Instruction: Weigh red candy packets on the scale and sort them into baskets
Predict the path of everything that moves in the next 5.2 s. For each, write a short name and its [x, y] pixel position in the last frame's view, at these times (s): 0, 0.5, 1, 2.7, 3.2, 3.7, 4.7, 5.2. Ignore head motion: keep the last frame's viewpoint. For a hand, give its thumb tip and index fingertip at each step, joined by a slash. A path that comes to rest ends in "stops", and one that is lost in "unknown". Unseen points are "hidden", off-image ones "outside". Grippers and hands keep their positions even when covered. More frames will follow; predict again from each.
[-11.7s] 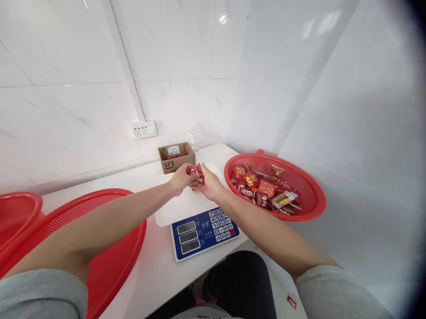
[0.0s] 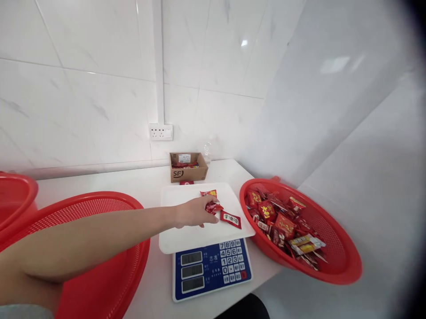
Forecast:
red and yellow candy packet: [209, 195] [209, 195] [209, 195] [209, 195] [209, 195] [209, 195] [207, 192] [180, 194]
flat red packet with white label: [231, 219] [231, 219] [231, 219] [231, 219] [231, 219] [223, 209] [221, 192] [180, 213]
small red and white candy packet: [213, 208] [203, 224] [231, 229] hidden [178, 243] [143, 242] [129, 250] [121, 255]
left hand: [219, 223]/[221, 206] [210, 238]/[212, 216] [234, 246]/[235, 213] [125, 281]/[135, 246] [177, 234]/[175, 219] [139, 236]/[143, 218] [209, 200]/[216, 191] [196, 203]/[191, 200]

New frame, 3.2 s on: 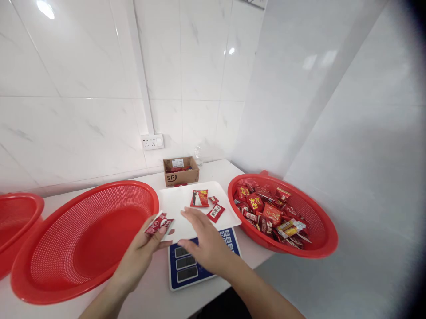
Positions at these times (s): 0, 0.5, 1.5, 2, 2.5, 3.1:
red and yellow candy packet: [200, 198] [200, 198] [195, 190] [168, 193] [141, 199] [137, 206]
flat red packet with white label: [216, 213] [214, 205] [206, 190] [164, 211] [144, 212] hidden
small red and white candy packet: [158, 224] [136, 232] [124, 240] [117, 243] stops
left hand: [164, 224]/[165, 214] [135, 232]/[139, 218] [196, 197]/[203, 188] [180, 198]/[177, 196] [151, 201]/[150, 195] [119, 244]/[135, 226]
right hand: [181, 240]/[181, 212] [218, 213]/[210, 206] [201, 191]/[203, 187] [166, 202]/[169, 178] [153, 224]/[153, 189] [251, 244]/[252, 222]

